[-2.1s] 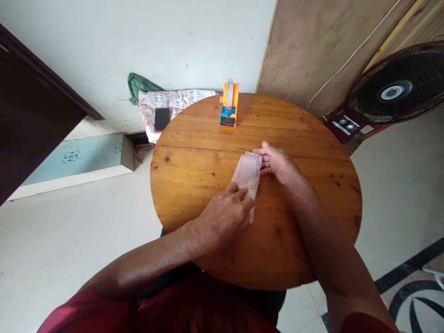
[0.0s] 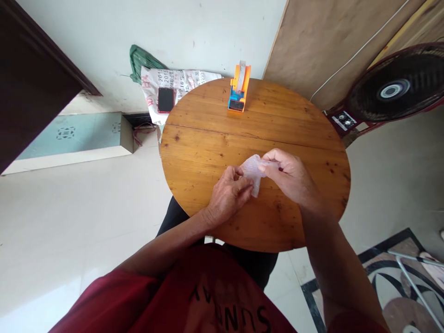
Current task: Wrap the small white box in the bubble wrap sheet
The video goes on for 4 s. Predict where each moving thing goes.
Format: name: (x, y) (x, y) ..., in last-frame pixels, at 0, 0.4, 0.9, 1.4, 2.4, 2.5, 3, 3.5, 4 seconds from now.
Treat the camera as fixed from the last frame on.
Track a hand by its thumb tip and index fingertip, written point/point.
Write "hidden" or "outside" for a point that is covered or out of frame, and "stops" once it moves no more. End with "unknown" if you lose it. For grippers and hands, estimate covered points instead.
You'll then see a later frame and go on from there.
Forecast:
translucent bubble wrap sheet: (253, 173) (252, 183) (251, 184) (250, 182) (250, 187) (248, 187) (255, 181) (255, 160) (254, 158)
left hand: (249, 188)/(251, 184) (248, 187)/(250, 188) (246, 189)/(248, 188) (245, 189)/(247, 188) (237, 197)/(251, 184) (240, 197)/(252, 185) (245, 184)/(252, 175) (258, 155)/(258, 159) (254, 149)/(250, 151)
right hand: (260, 165)/(262, 169) (253, 184)/(252, 188) (253, 189)/(250, 190) (256, 190)/(249, 189) (254, 207)/(242, 194) (254, 207)/(242, 194) (255, 198)/(258, 174) (260, 165)/(266, 139) (259, 161)/(263, 149)

